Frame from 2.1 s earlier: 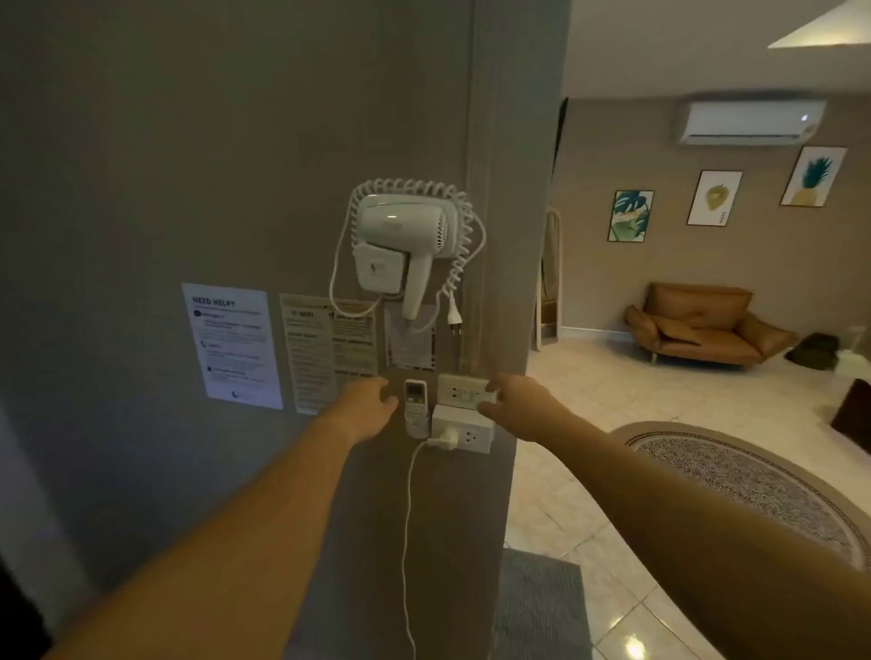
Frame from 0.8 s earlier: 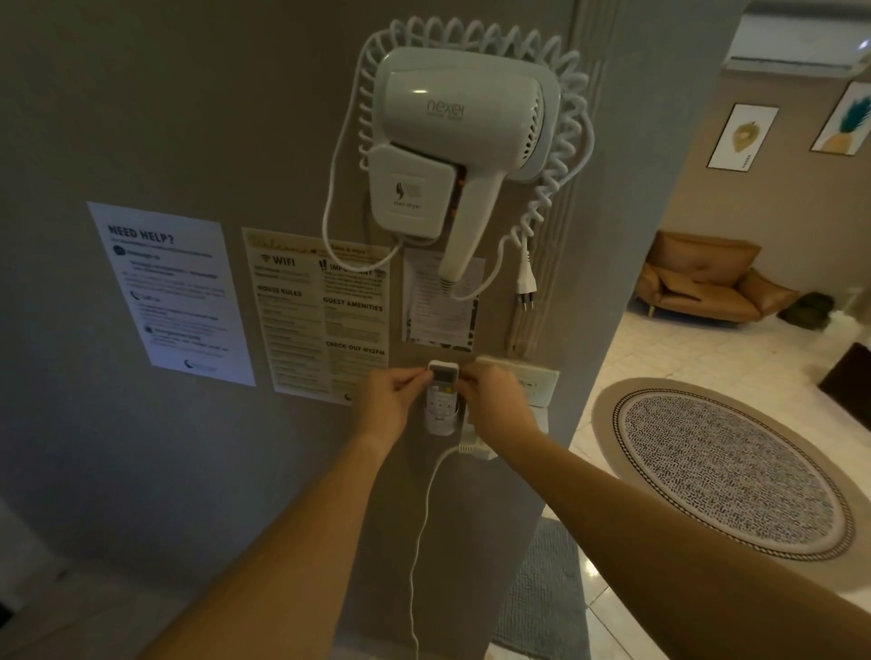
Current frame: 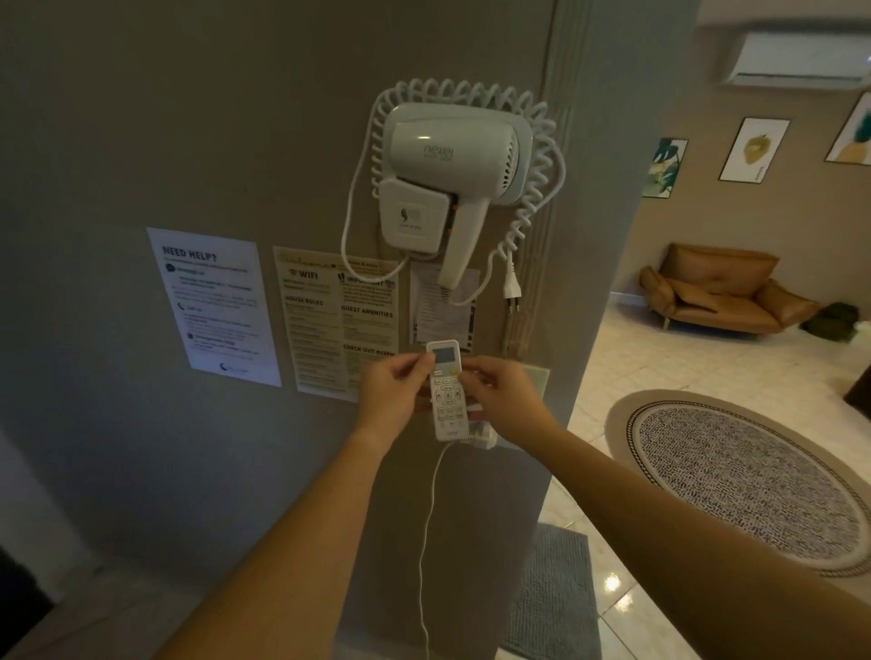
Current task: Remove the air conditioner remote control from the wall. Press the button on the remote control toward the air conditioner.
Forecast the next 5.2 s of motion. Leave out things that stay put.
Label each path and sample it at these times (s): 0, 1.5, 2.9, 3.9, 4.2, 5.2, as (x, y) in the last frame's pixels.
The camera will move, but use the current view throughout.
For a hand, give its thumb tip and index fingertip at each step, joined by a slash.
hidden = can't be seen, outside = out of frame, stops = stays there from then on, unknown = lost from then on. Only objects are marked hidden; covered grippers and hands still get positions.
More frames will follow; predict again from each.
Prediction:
white air conditioner remote control: (448, 391) outside outside outside outside outside
left hand: (431, 358)/(438, 362) outside outside outside outside outside
right hand: (462, 375)/(451, 368) outside outside outside outside outside

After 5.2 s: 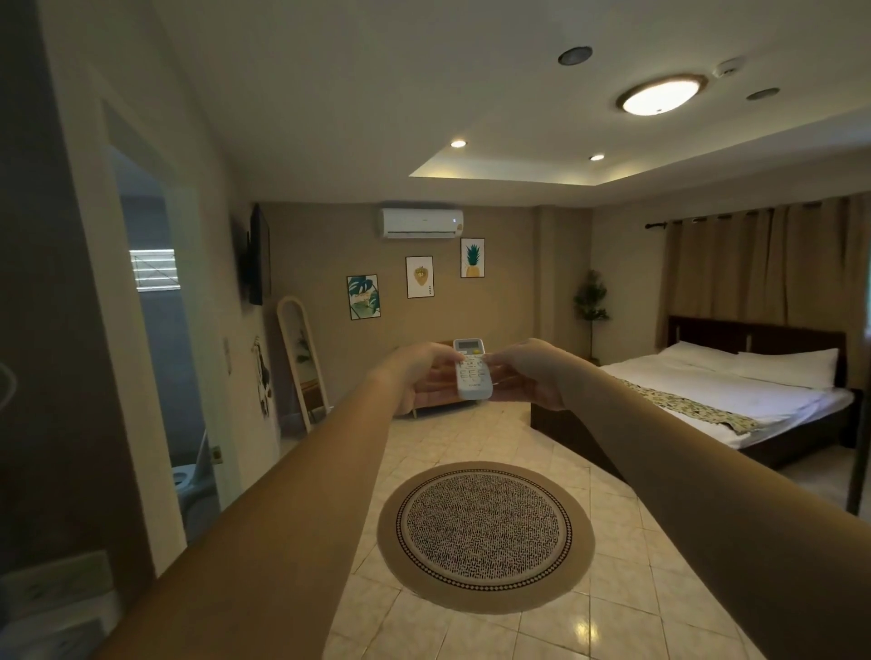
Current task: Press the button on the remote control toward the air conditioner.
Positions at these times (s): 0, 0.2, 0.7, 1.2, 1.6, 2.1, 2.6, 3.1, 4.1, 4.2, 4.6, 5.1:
white air conditioner remote control: (472, 369) (469, 366) (462, 362) (462, 360) (464, 359) (468, 357) (469, 360) (467, 360) (476, 345) (477, 346) (475, 347) (488, 357)
left hand: (463, 361)/(464, 365) (459, 357)/(461, 364) (455, 354)/(453, 362) (456, 352)/(452, 360) (459, 350)/(456, 357) (463, 345)/(459, 354) (464, 350)/(461, 359) (458, 354)/(460, 357) (464, 345)/(465, 322) (464, 344)/(465, 323) (465, 348)/(466, 326) (478, 357)/(478, 341)
right hand: (484, 363)/(481, 373) (479, 359)/(477, 370) (472, 357)/(471, 367) (471, 354)/(473, 362) (475, 354)/(475, 363) (479, 352)/(478, 360) (480, 354)/(482, 360) (477, 355)/(476, 359) (491, 344)/(483, 337) (492, 344)/(483, 336) (492, 346)/(482, 339) (506, 354)/(496, 346)

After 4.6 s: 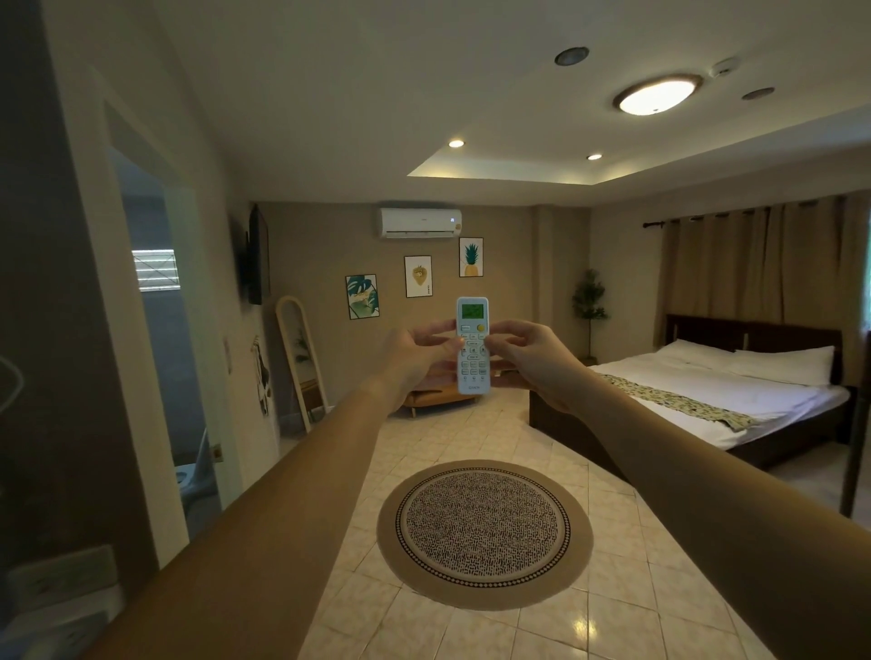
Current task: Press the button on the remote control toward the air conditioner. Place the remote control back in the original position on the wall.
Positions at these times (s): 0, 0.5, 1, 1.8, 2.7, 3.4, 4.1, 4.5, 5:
white air conditioner remote control: (472, 344) (485, 353) (490, 368) (403, 391) (124, 468) outside outside outside outside
left hand: (462, 344)/(463, 324) (474, 353)/(475, 337) (477, 369)/(476, 350) (387, 394)/(394, 374) (94, 478)/(110, 447) outside outside outside outside
right hand: (489, 343)/(479, 336) (502, 350)/(493, 343) (507, 366)/(497, 359) (424, 388)/(412, 382) (148, 462)/(145, 449) outside outside outside outside

